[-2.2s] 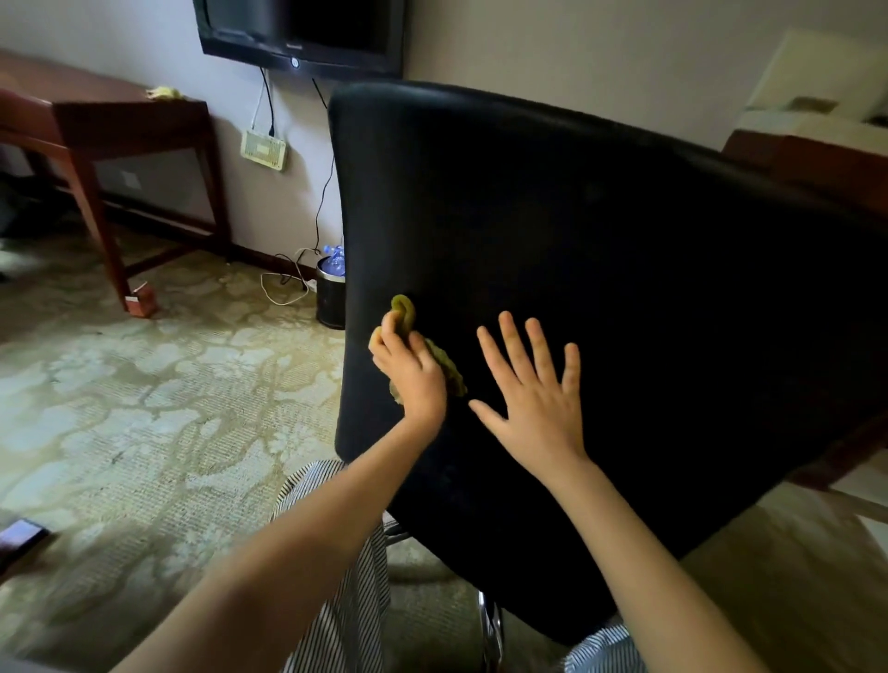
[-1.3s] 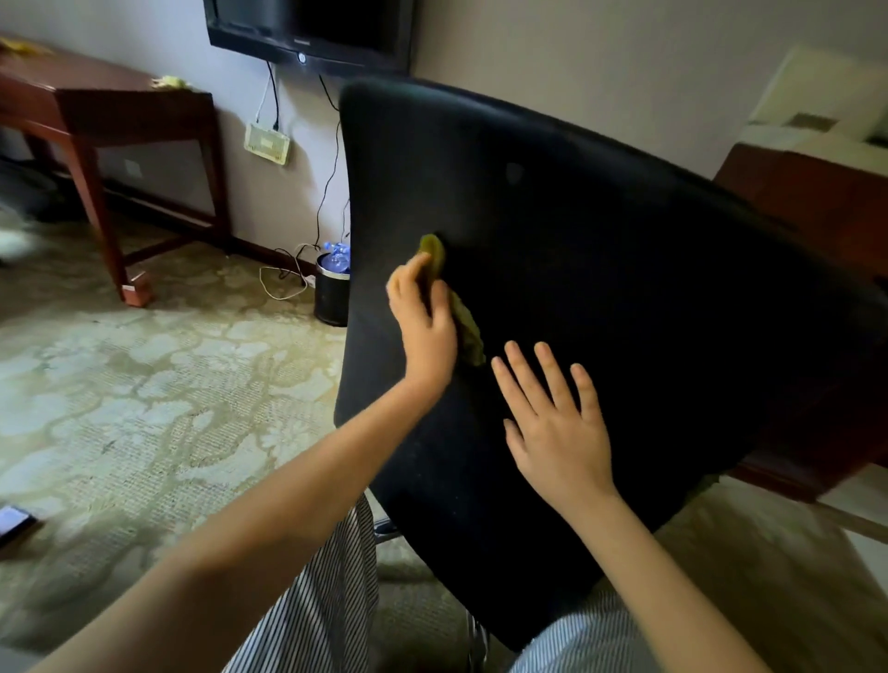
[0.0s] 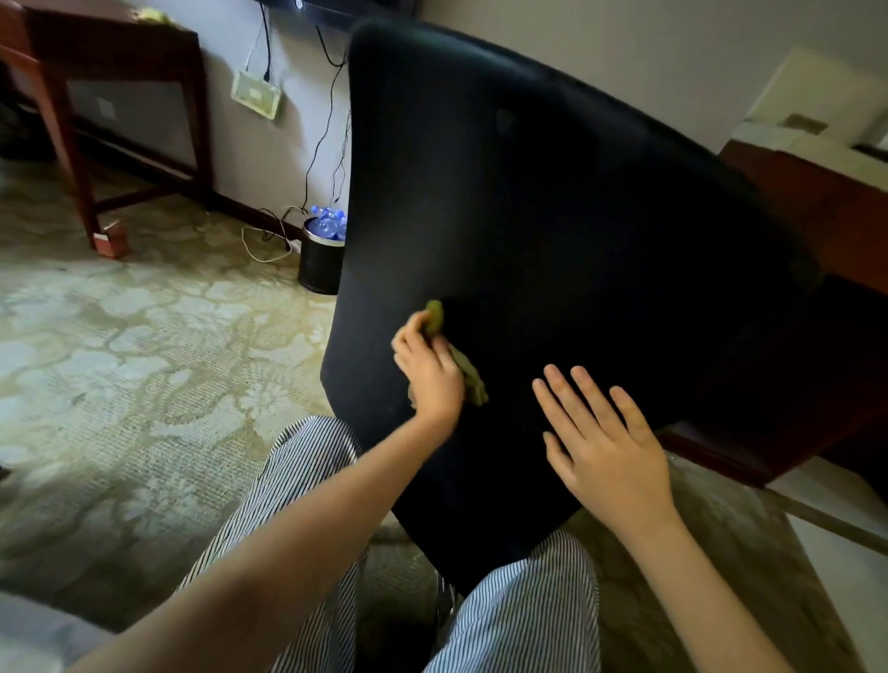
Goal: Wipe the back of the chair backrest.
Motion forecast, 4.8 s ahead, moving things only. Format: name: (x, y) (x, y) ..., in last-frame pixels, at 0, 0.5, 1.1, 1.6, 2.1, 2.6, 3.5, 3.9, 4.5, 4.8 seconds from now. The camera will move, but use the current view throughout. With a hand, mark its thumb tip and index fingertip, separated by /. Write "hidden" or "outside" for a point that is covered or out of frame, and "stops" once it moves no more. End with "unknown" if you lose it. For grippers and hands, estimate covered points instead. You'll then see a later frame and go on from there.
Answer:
green cleaning cloth: (452, 355) (479, 377) (467, 415) (519, 423) (530, 344) (497, 423) (481, 417) (475, 414) (416, 388) (436, 344)
black swivel chair: (527, 284) (512, 275) (491, 282) (495, 279) (489, 289) (492, 293) (501, 287) (523, 290) (554, 276) (541, 271)
left hand: (435, 336)/(425, 312) (459, 364)/(447, 339) (445, 402)/(434, 380) (522, 415)/(531, 400) (526, 331)/(542, 302) (534, 461)/(556, 458) unknown
right hand: (557, 423)/(551, 367) (532, 418)/(513, 365) (529, 441)/(519, 390) (564, 454)/(574, 412) (574, 453)/(585, 420) (599, 471)/(611, 430) (476, 396)/(480, 361) (539, 420)/(529, 374) (443, 346)/(431, 309) (448, 327)/(443, 290)

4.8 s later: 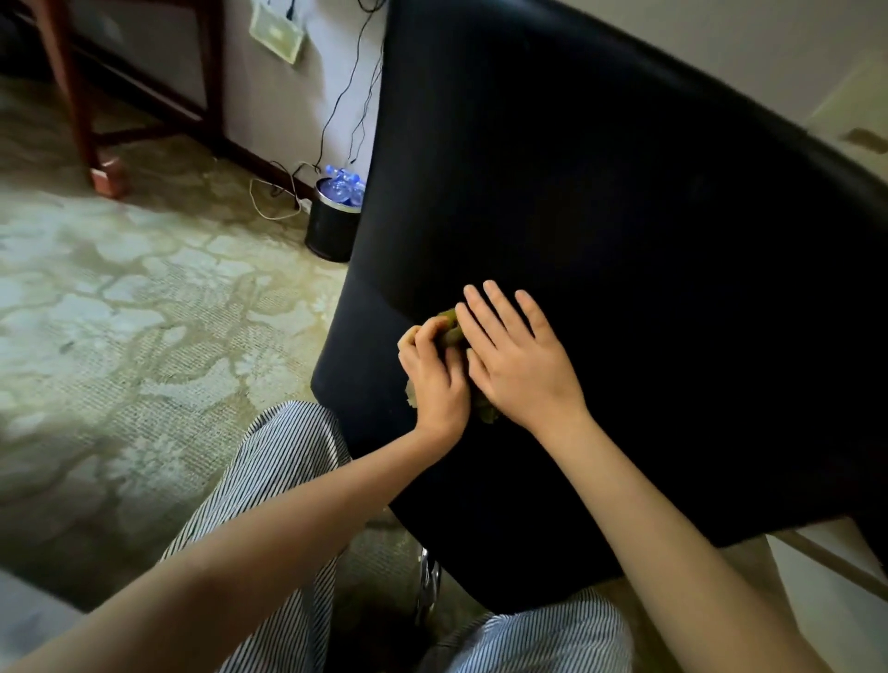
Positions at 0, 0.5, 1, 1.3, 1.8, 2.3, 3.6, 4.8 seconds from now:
green cleaning cloth: (458, 354) (486, 383) (418, 344) (446, 382) (371, 309) (402, 279) (370, 291) (411, 383)
black swivel chair: (590, 291) (584, 289) (580, 291) (579, 288) (571, 286) (572, 270) (559, 266) (541, 283)
left hand: (451, 345)/(441, 322) (475, 367)/(463, 341) (391, 329)/(382, 314) (422, 367)/(413, 356) (348, 299)/(340, 297) (379, 263)/(373, 249) (354, 279)/(345, 259) (390, 367)/(385, 350)
right hand: (476, 341)/(475, 297) (507, 366)/(492, 315) (516, 371)/(498, 321) (506, 366)/(489, 315) (491, 357)/(475, 305) (494, 358)/(478, 305) (449, 346)/(444, 287) (457, 387)/(457, 322)

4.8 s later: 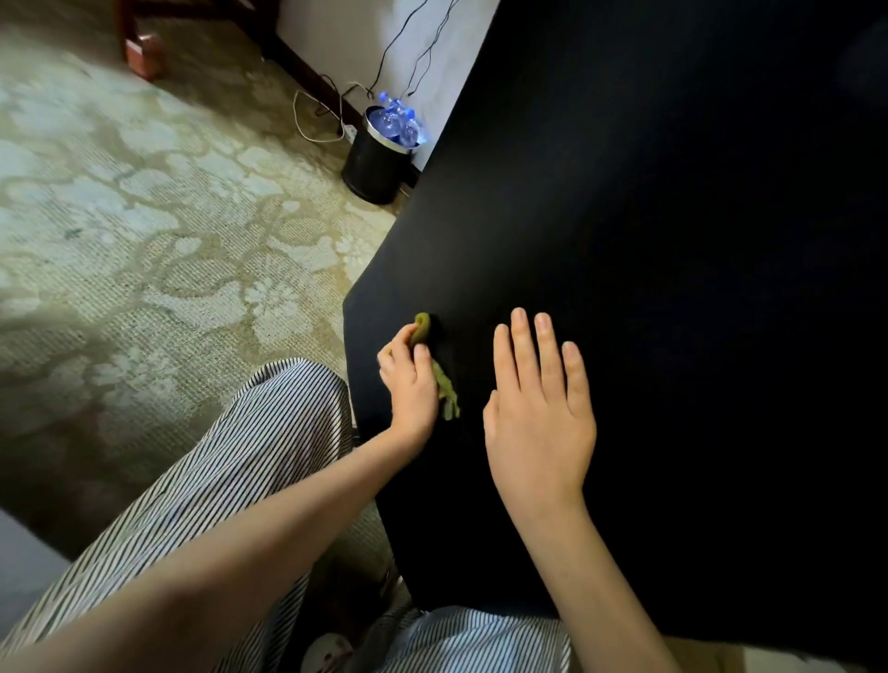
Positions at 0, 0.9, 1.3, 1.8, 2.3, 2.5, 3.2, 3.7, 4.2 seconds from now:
green cleaning cloth: (436, 369) (447, 405) (473, 375) (420, 436) (431, 427) (418, 444) (431, 456) (494, 489) (480, 419)
black swivel chair: (638, 298) (642, 292) (633, 303) (617, 304) (599, 320) (593, 319) (598, 315) (591, 306) (617, 285)
left hand: (417, 347)/(414, 325) (430, 382)/(423, 353) (464, 340)/(466, 311) (408, 411)/(404, 387) (427, 401)/(419, 370) (408, 424)/(401, 397) (426, 427)/(422, 399) (497, 481)/(499, 433) (462, 386)/(459, 350)
right hand: (495, 396)/(517, 321) (494, 425)/(514, 347) (507, 450)/(517, 384) (489, 461)/(500, 386) (503, 514)/(507, 435) (495, 519)/(503, 436) (509, 564)/(514, 467) (543, 532)/(513, 448) (567, 528)/(562, 460)

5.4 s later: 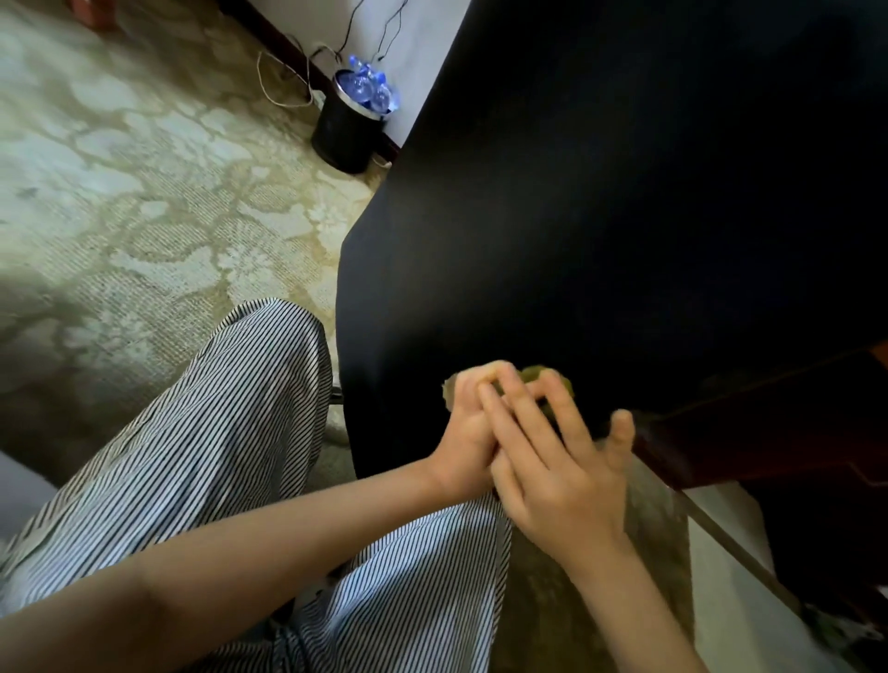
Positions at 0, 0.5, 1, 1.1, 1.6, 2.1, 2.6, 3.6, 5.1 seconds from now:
green cleaning cloth: (527, 389) (432, 354) (463, 357) (439, 327) (383, 241) (350, 246) (385, 228) (357, 242) (331, 292)
black swivel chair: (604, 215) (594, 241) (615, 266) (610, 266) (539, 219) (498, 212) (492, 207) (491, 217) (482, 226)
left hand: (539, 410)/(548, 368) (413, 335)/(404, 311) (446, 331)/(436, 301) (425, 309)/(413, 281) (379, 227)/(366, 209) (337, 226)/(338, 211) (374, 205)/(368, 182) (346, 224)/(340, 206) (307, 284)/(303, 278)
right hand: (502, 426)/(490, 363) (479, 408)/(476, 352) (501, 428)/(495, 391) (472, 397)/(464, 360) (407, 275)/(410, 229) (405, 248)/(409, 209) (407, 249)/(414, 214) (406, 260)/(405, 216) (401, 279)/(400, 233)

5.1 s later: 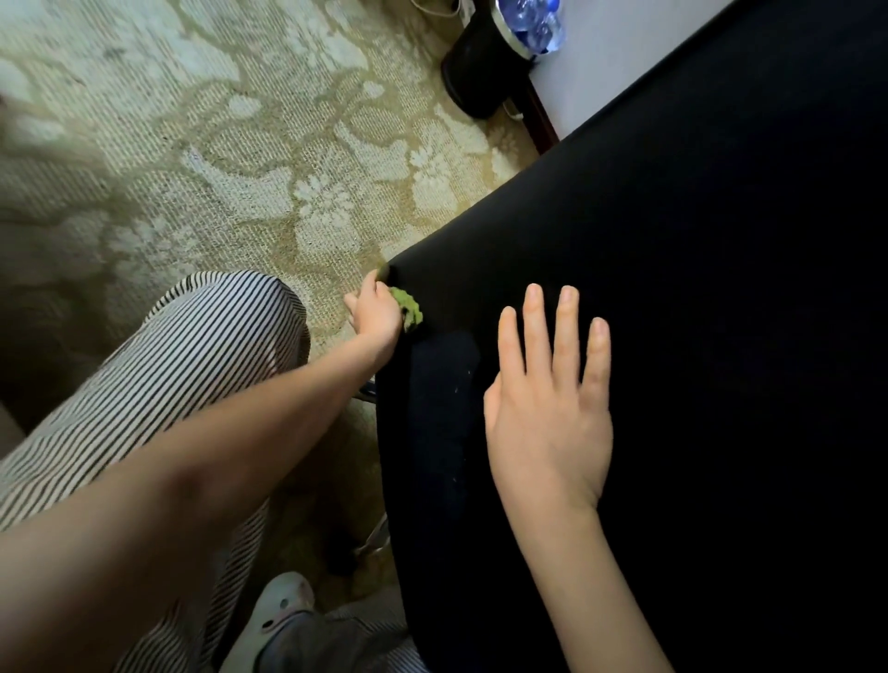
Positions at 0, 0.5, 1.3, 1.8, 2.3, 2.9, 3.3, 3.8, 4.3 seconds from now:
green cleaning cloth: (401, 301) (447, 290) (416, 344) (445, 307) (397, 346) (501, 332) (409, 351) (433, 361) (467, 349)
black swivel chair: (673, 354) (670, 355) (657, 363) (649, 354) stops
left hand: (375, 285)/(374, 272) (441, 264)/(441, 219) (401, 319)/(401, 292) (444, 286)/(453, 247) (386, 325)/(388, 298) (510, 308)/(533, 271) (407, 330)/(407, 297) (430, 334)/(430, 304) (465, 334)/(491, 298)
right hand: (503, 379)/(526, 302) (504, 379)/(528, 312) (488, 341)/(511, 263) (498, 319)/(509, 249) (504, 310)/(512, 244) (526, 309)/(547, 241) (491, 364)/(520, 286) (510, 365)/(517, 292) (527, 412)/(537, 330)

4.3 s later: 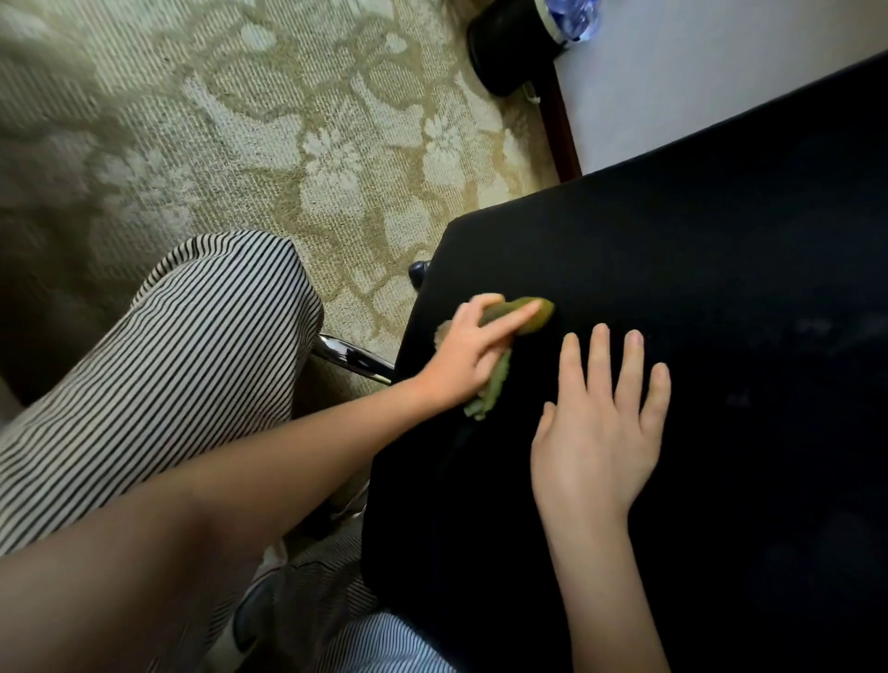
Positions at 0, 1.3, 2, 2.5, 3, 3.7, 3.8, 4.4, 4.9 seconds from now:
green cleaning cloth: (498, 352) (492, 365) (458, 393) (482, 378) (394, 378) (446, 363) (455, 361) (417, 386) (401, 395)
black swivel chair: (680, 389) (682, 404) (677, 419) (668, 420) (658, 411) (642, 397) (643, 390) (674, 377) (677, 371)
left hand: (499, 338)/(526, 306) (501, 348)/(522, 314) (456, 369)/(462, 336) (489, 358)/(507, 327) (384, 363)/(393, 346) unknown
right hand: (555, 423)/(579, 349) (534, 413)/(561, 339) (523, 437)/(548, 368) (507, 446)/(532, 377) (486, 449)/(512, 387) (451, 443)/(483, 381) (446, 445)/(477, 388) (461, 478)/(478, 399) (463, 493)/(480, 399)

